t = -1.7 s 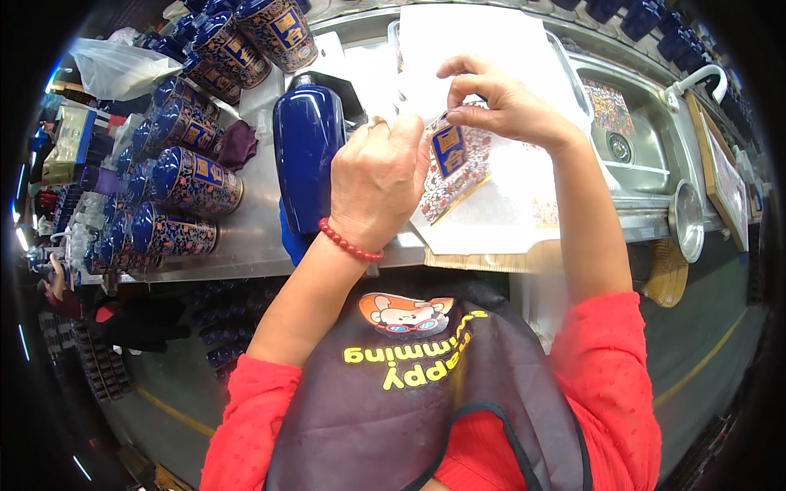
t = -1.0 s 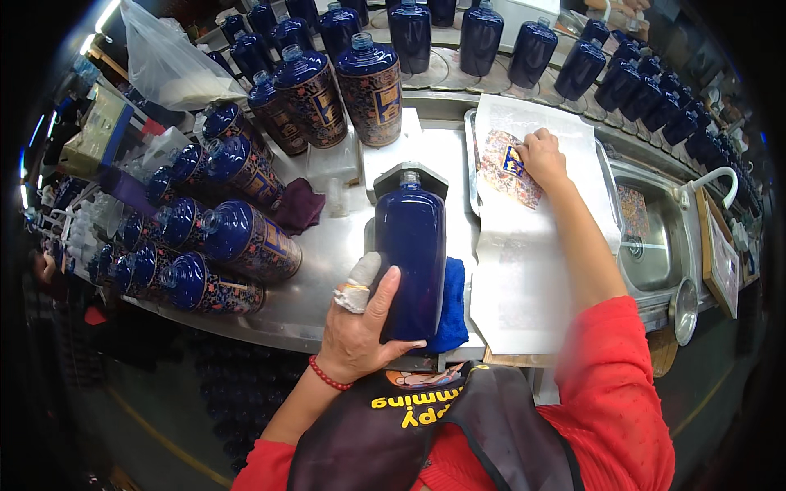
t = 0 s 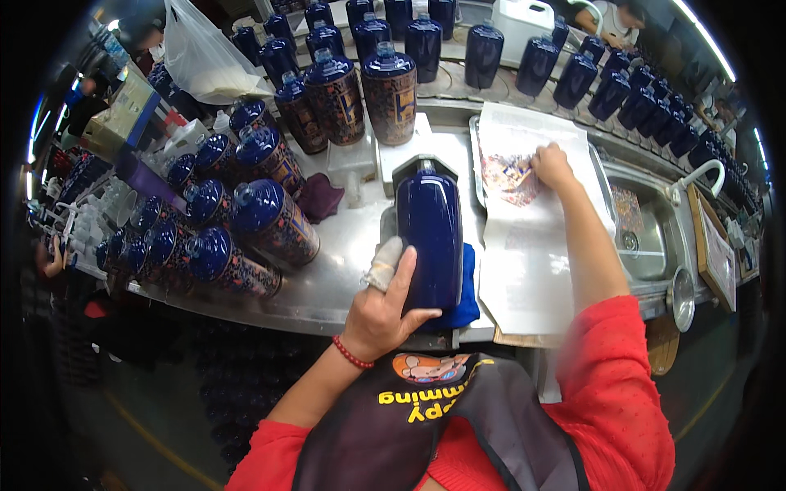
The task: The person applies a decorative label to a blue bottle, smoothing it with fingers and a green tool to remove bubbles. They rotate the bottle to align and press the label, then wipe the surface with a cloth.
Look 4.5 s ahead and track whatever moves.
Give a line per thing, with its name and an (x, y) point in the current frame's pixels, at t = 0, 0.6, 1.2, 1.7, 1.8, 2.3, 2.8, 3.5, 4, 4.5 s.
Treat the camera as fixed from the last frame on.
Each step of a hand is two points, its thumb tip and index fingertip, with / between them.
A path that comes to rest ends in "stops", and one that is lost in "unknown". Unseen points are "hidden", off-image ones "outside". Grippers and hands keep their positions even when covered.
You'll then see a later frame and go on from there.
floral label with gold characters: (510, 178) (513, 163) (510, 237) (453, 276) (441, 269) (431, 251) (430, 244) stops
green scraper: hidden (527, 110) (541, 143) hidden hidden hidden hidden hidden hidden (467, 252)
left hand: (441, 313)/(412, 246) (420, 242)/(406, 195) (475, 211)/(483, 182) (413, 217)/(410, 225) (414, 203)/(411, 223) (403, 205)/(391, 207) (388, 186)/(392, 196) (418, 263)/(396, 195) (415, 273)/(396, 199) (416, 289)/(401, 196)
right hand: (531, 158)/(537, 156) (516, 141)/(524, 134) (520, 196)/(533, 189) (490, 219)/(511, 209) (463, 210)/(481, 206) (447, 200)/(463, 200) (458, 184)/(465, 185) (443, 261)/(457, 197) (443, 274)/(454, 206) (444, 291)/(452, 209)

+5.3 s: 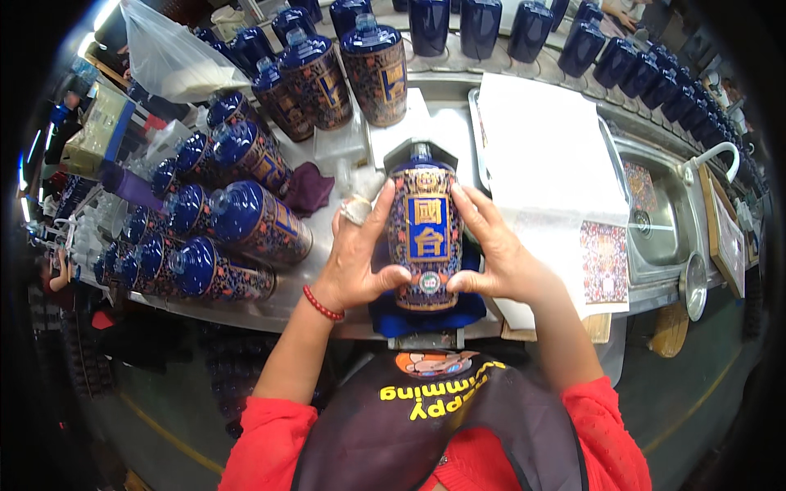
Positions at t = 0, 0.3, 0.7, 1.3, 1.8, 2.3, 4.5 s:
green scraper: (478, 242) (481, 241) (485, 239) (498, 260) (501, 280) hidden (473, 237)
right hand: (445, 292)/(452, 188) (444, 296)/(452, 188) (453, 294)/(467, 188) (469, 309)/(494, 198) (472, 317)/(493, 223) (449, 300)/(457, 218) (448, 295)/(452, 182)

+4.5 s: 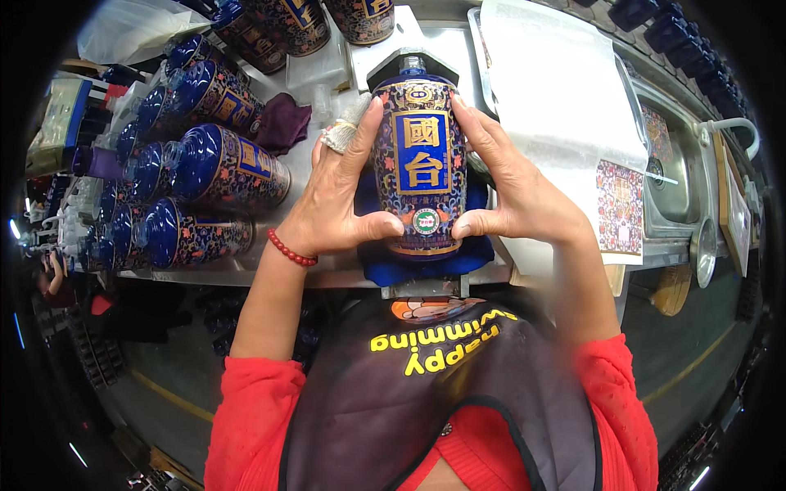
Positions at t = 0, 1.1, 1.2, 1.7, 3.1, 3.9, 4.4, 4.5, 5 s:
green scraper: (480, 168) hidden hidden hidden (415, 230) (472, 226) (467, 239) (461, 258) (478, 264)
right hand: (450, 236)/(453, 101) (454, 243)/(450, 108) (453, 244)/(449, 110) (452, 226)/(445, 93) (443, 224)/(422, 201) (487, 241)/(477, 220) (481, 252)/(470, 237) (482, 271)/(466, 260) (479, 275)/(477, 256)

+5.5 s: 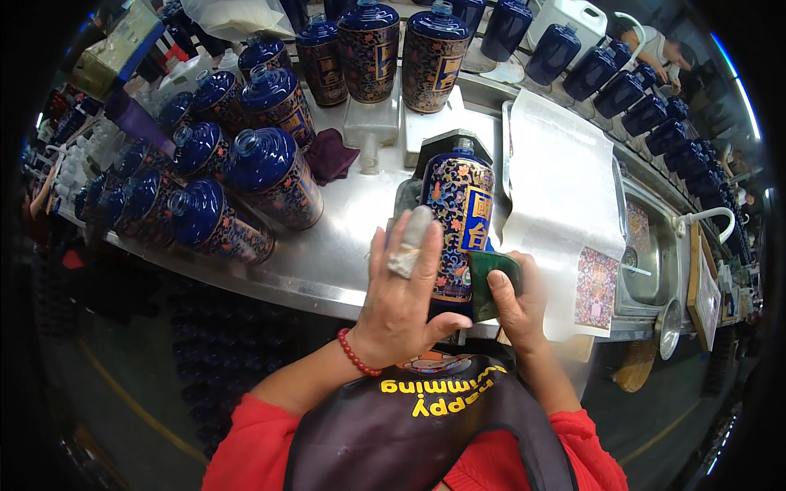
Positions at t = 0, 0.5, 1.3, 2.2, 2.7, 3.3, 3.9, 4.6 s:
green scraper: (491, 282) (495, 285) (496, 287) (497, 288) (495, 291) (505, 147) (487, 132) (485, 143)
left hand: (469, 327)/(429, 226) (421, 228)/(416, 201) (425, 213)/(420, 200) (472, 256)/(437, 170) (428, 194)/(425, 169) (427, 194)/(428, 175) (428, 194)/(429, 170) (433, 192)/(429, 160)
right hand: (492, 272)/(495, 264) (493, 274)/(498, 266) (495, 276)/(500, 269) (492, 280)/(497, 272) (490, 283)/(495, 274) (488, 136)/(488, 115) (459, 135)/(460, 121) (461, 149)/(460, 132)

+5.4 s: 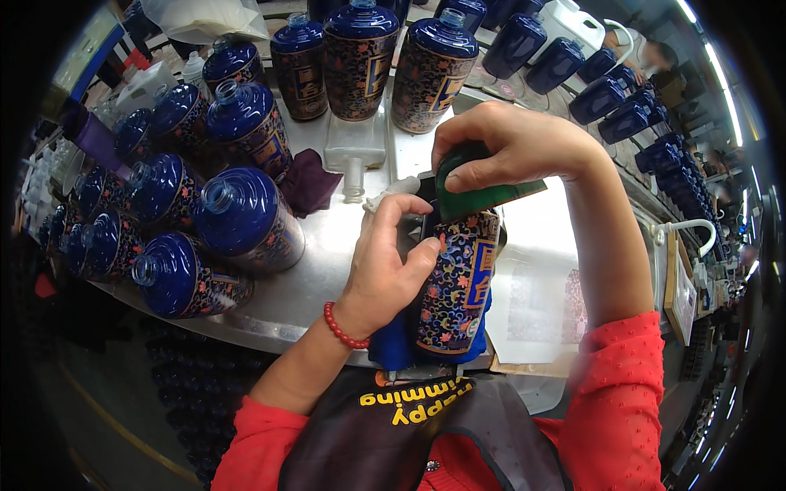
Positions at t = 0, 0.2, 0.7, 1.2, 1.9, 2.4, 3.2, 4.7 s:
green scraper: (479, 185) (490, 186) (512, 201) (503, 195) (525, 213) (530, 247) (519, 228) hidden
left hand: (432, 243)/(423, 212) (432, 231)/(430, 214) (442, 257)/(445, 237) (427, 251)/(429, 235) (447, 243)/(447, 223) (442, 229)/(439, 216) (430, 214)/(429, 202) (427, 202)/(422, 199)
right hand: (449, 189)/(446, 165) (463, 187)/(458, 162) (493, 198)/(491, 175) (488, 203)/(481, 175) (518, 206)/(517, 185) (535, 231)/(534, 217) (525, 235)/(510, 211) (477, 279)/(485, 235)

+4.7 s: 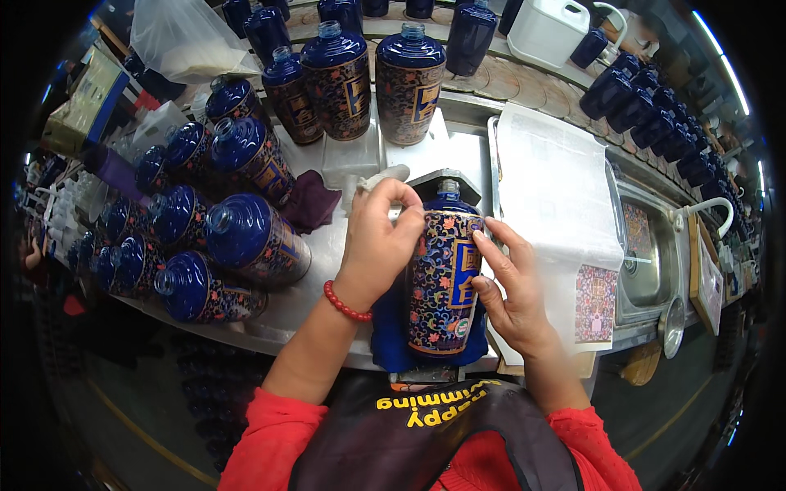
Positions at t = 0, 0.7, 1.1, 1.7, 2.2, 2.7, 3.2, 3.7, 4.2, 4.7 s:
floral label with gold characters: (447, 280) (457, 273) (453, 277) (450, 274) (448, 274) (447, 268) (441, 267) (441, 273) (440, 266) (427, 275)
left hand: (414, 209)/(411, 207) (467, 304)/(417, 213) (466, 290)/(430, 203) (436, 342)/(421, 246) (428, 387)/(420, 315) (422, 381)/(412, 323) (435, 340)/(433, 295) (449, 343)/(417, 245) (456, 352)/(460, 270) (437, 356)/(403, 269)
right hand: (472, 280)/(473, 235) (470, 287)/(477, 237) (468, 287)/(474, 238) (475, 293)/(483, 239) (480, 320)/(489, 268) (457, 356)/(459, 312) (461, 358)/(465, 323) (450, 297)/(467, 239) (456, 278)/(472, 216) (471, 273)/(489, 218)

